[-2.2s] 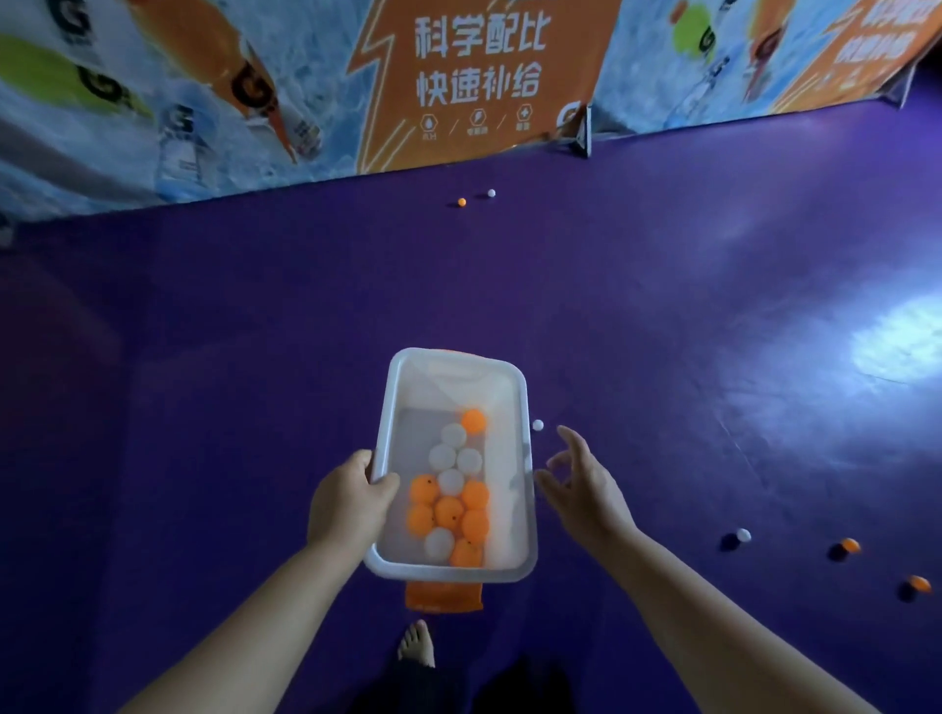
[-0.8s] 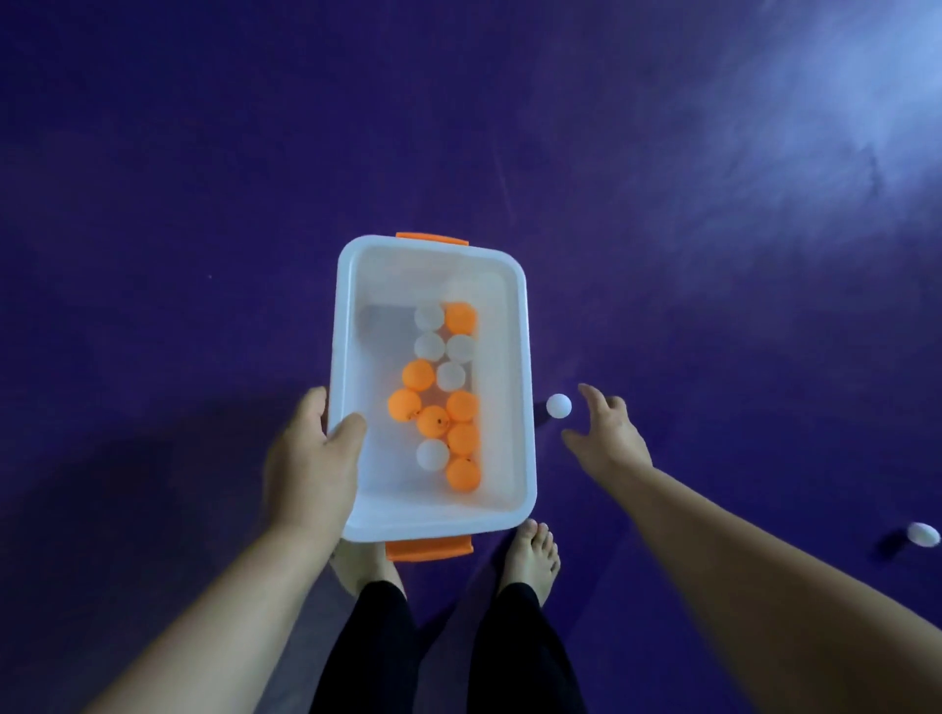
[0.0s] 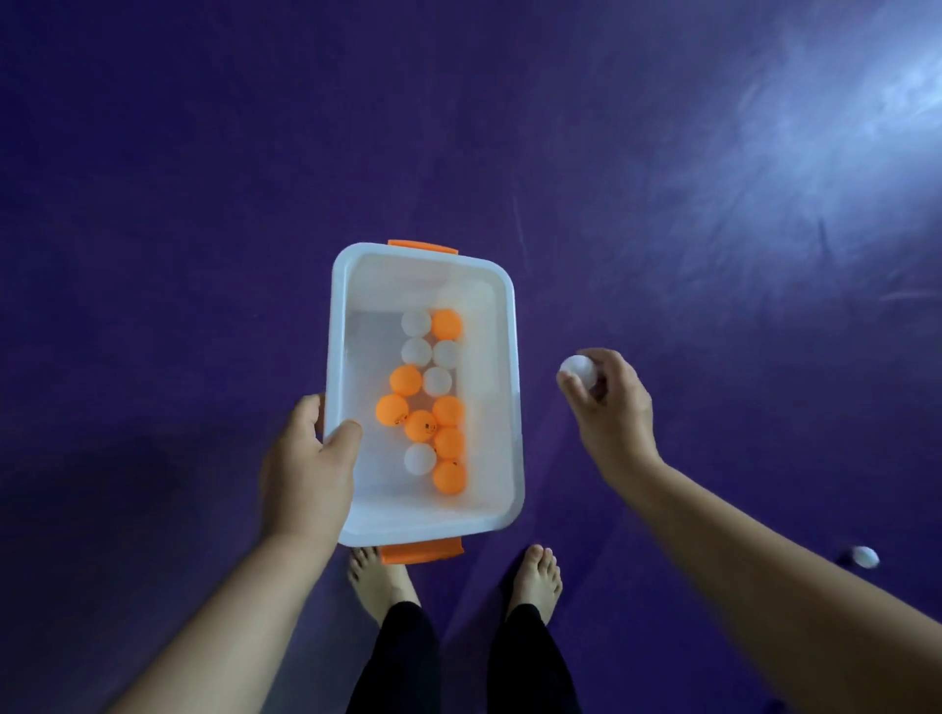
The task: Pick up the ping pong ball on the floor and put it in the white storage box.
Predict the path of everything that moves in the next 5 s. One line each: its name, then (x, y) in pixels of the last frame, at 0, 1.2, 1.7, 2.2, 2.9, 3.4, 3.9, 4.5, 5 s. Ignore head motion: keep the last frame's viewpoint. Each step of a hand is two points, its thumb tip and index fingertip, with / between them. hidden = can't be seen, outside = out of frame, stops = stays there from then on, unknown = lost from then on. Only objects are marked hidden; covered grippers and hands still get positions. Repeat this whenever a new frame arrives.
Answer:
white storage box with orange latches: (424, 393) hidden hidden hidden outside outside outside outside hidden
white ping pong ball: (577, 372) hidden hidden outside outside outside outside outside hidden

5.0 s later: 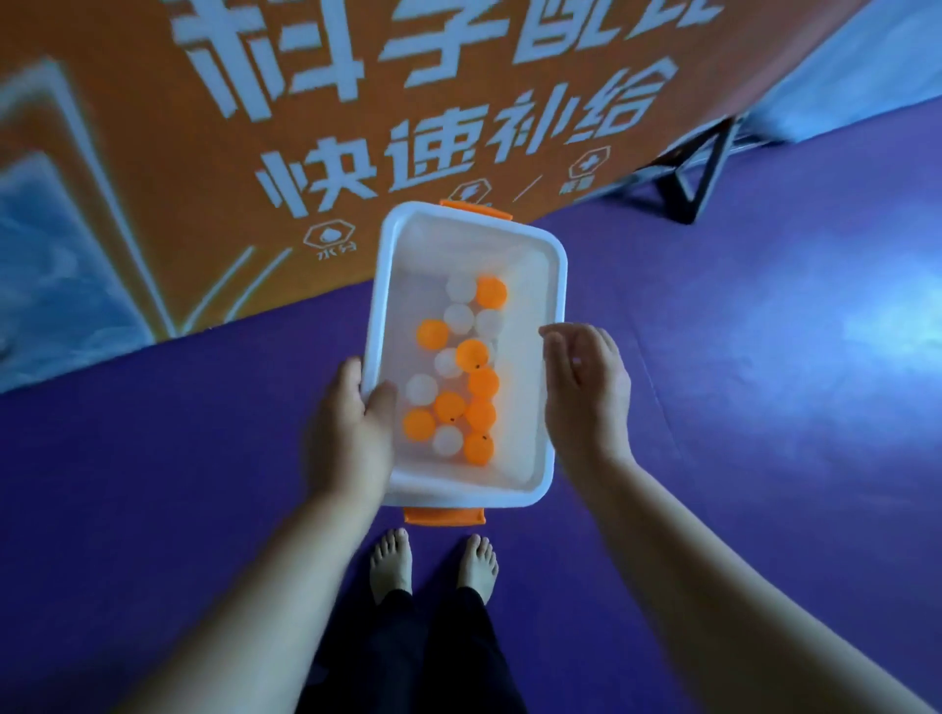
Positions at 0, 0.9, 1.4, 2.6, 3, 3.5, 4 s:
white storage box with orange latches: (464, 355) outside outside outside outside hidden outside
orange ping pong ball: (471, 355) outside outside outside outside outside outside
left hand: (392, 378)/(383, 383) outside outside outside outside outside outside
right hand: (555, 336)/(539, 337) outside outside unknown

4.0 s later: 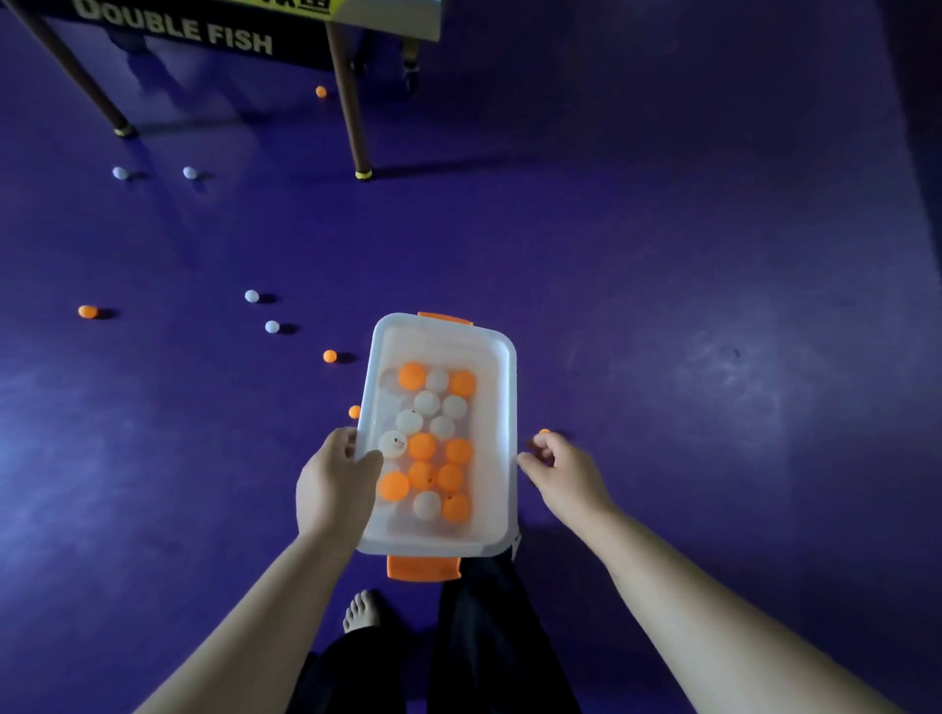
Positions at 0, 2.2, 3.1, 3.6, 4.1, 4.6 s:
white storage box with orange latches: (439, 434) (359, 488) (274, 463) (247, 462) (255, 439) (258, 425)
orange ping pong ball: (422, 446) (367, 482) (265, 465) (245, 464) (256, 438) (258, 425)
orange ping pong ball: (545, 431) hidden (344, 469) (287, 449) (306, 436) (306, 424)
white ping pong ball: hidden (438, 475) (265, 450) (226, 453) (233, 436) (236, 422)
orange ping pong ball: (355, 412) (355, 412) (355, 412) (355, 412) (332, 373) (324, 356)
left hand: (370, 457)/(373, 452) (349, 504)/(344, 509) (257, 493)/(255, 490) (240, 491)/(236, 488) (253, 463)/(250, 464) (256, 449)/(251, 448)
right hand: (519, 452)/(525, 443) (438, 479)/(440, 468) (306, 419)/(307, 413) (332, 409)/(333, 400) (331, 376)/(324, 374) (311, 365)/(317, 355)

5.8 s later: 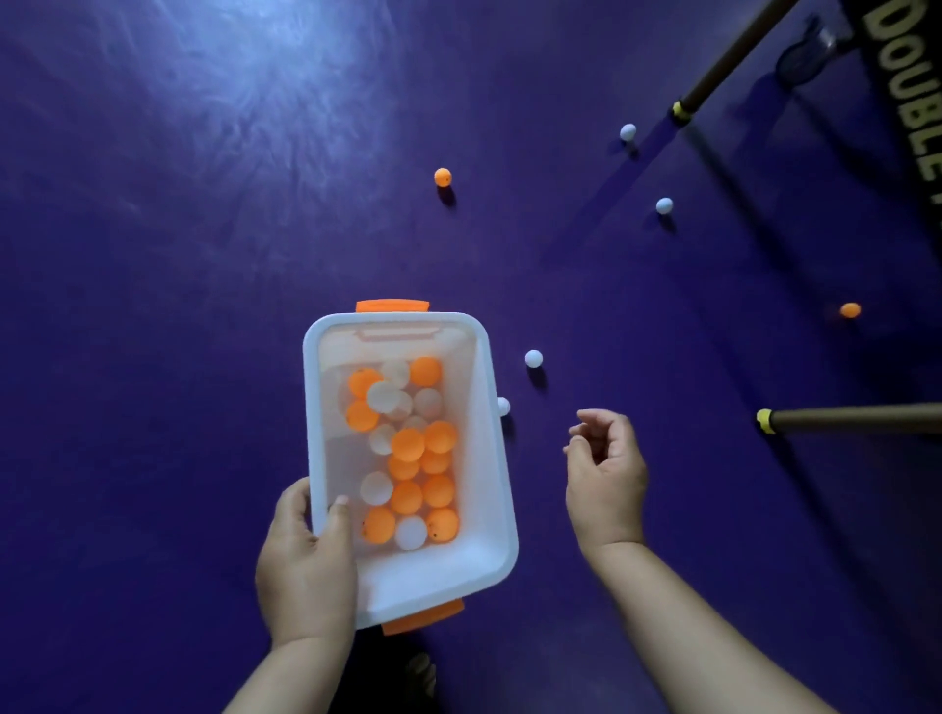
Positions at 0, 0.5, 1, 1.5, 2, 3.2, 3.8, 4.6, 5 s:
white storage box with orange latches: (409, 462) (368, 304) (402, 297) (425, 303) (427, 296) (368, 176) (370, 180) (469, 44) (518, 65)
orange ping pong ball: (440, 436) (392, 291) (426, 288) (450, 297) (450, 290) (374, 152) (374, 161) (477, 24) (528, 52)
white ping pong ball: (384, 396) (351, 255) (391, 262) (419, 274) (419, 267) hidden hidden hidden hidden
orange ping pong ball: (408, 443) (368, 306) (405, 301) (429, 307) (431, 301) (365, 183) (368, 189) (463, 58) (512, 81)
orange ping pong ball: (362, 415) (337, 272) (383, 276) (411, 285) (411, 280) (333, 164) (339, 174) (434, 33) (491, 56)
white ping pong ball: (502, 406) (502, 406) (502, 406) (518, 387) hidden hidden hidden hidden hidden
orange ping pong ball: (443, 178) (443, 178) (443, 178) (443, 178) (443, 178) (443, 178) (450, 173) (444, 71) (485, 87)
left hand: (338, 494)/(337, 478) (319, 325)/(316, 315) (369, 317)/(365, 308) (400, 320)/(395, 315) (401, 316)/(398, 310) (340, 194)/(338, 192) (352, 202)/(347, 199) (440, 65)/(434, 63) (490, 77)/(487, 74)
right hand: (579, 439)/(577, 419) (529, 352)/(521, 341) (508, 385)/(509, 380) (515, 380)/(520, 376) (520, 343)/(533, 342) (461, 153)/(457, 148) (453, 174)/(434, 166) (544, 42)/(539, 19) (630, 112)/(621, 113)

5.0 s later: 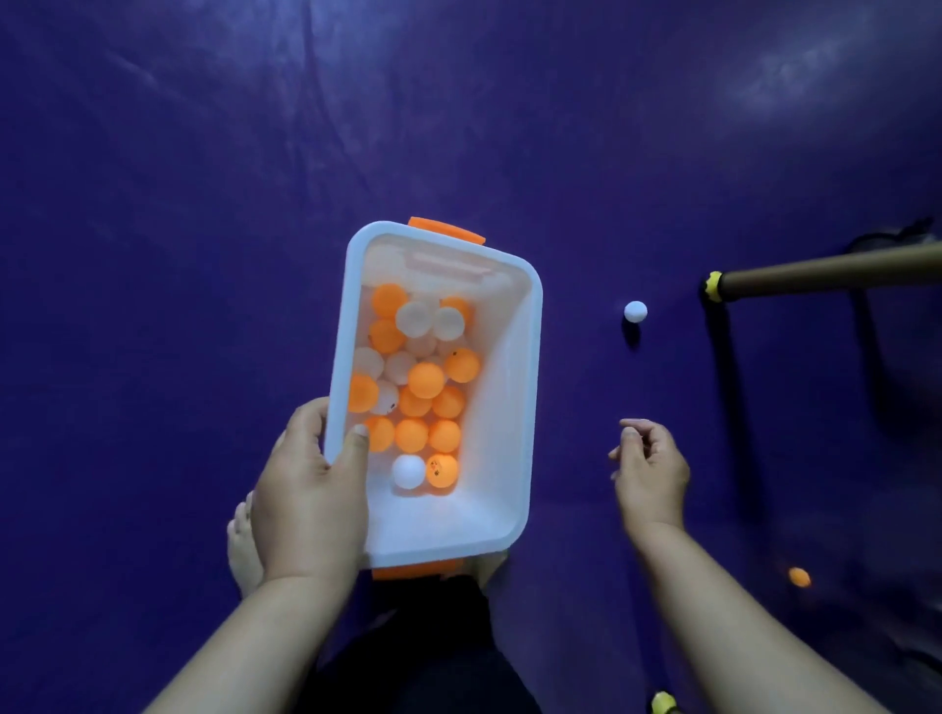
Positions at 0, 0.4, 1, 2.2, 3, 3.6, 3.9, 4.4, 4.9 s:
white storage box with orange latches: (433, 393) (513, 374) (558, 345) (621, 377) (683, 507) (734, 502) (747, 504) stops
orange ping pong ball: (462, 365) (537, 363) (591, 336) (637, 381) (693, 522) (736, 518) (750, 518) stops
orange ping pong ball: (425, 380) (512, 367) (567, 334) (602, 366) (671, 494) (714, 499) (728, 501) stops
orange ping pong ball: (387, 336) (495, 334) (558, 303) hidden hidden hidden hidden hidden hidden
orange ping pong ball: (361, 393) (464, 365) (515, 334) hidden hidden hidden hidden hidden hidden
left hand: (360, 414)/(355, 407) (469, 386)/(466, 375) (517, 332)/(530, 322) (593, 339)/(587, 333) (677, 462)/(666, 459) (724, 477)/(719, 467) stops
right hand: (631, 432)/(618, 426) (662, 440)/(655, 444) (662, 349)/(655, 355) (675, 403)/(715, 392) (730, 572)/(740, 563) (754, 590)/(769, 583) (784, 590)/(795, 579) (780, 582)/(792, 569) (801, 565)/(823, 560)

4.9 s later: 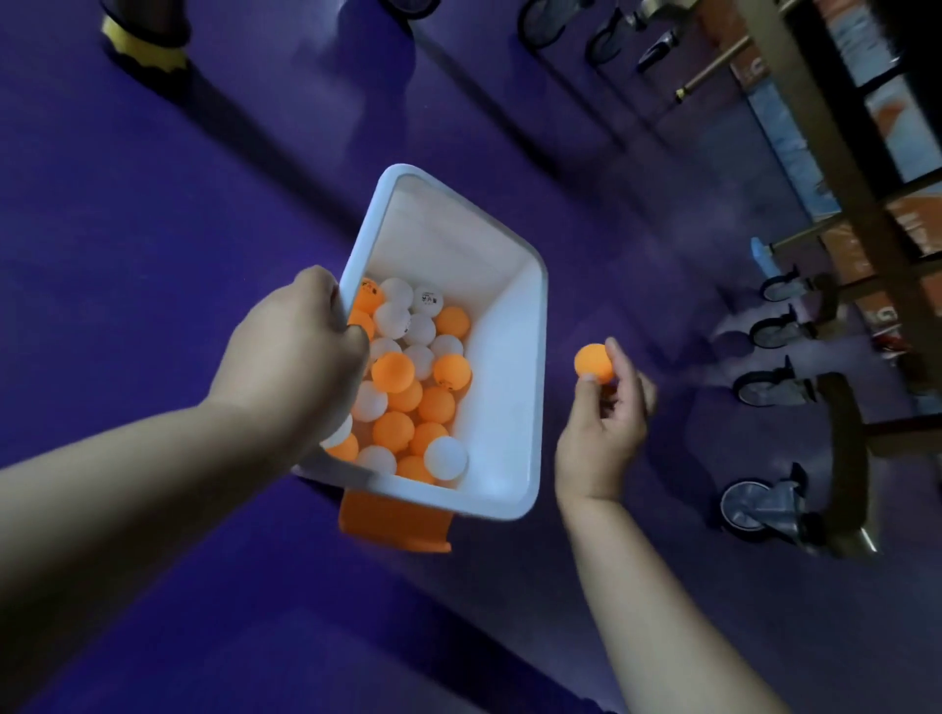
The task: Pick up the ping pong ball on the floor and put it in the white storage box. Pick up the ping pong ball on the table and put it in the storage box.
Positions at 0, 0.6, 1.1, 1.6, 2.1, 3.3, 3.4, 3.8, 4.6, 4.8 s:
white storage box with orange latches: (434, 350) outside hidden hidden hidden hidden hidden hidden hidden hidden
orange ping pong ball: (452, 372) outside hidden hidden hidden hidden hidden hidden hidden hidden
orange ping pong ball: (593, 364) outside hidden hidden hidden hidden hidden hidden hidden hidden
left hand: (343, 316)/(335, 320) outside unknown
right hand: (592, 377)/(609, 341) (140, 226)/(162, 125) unknown

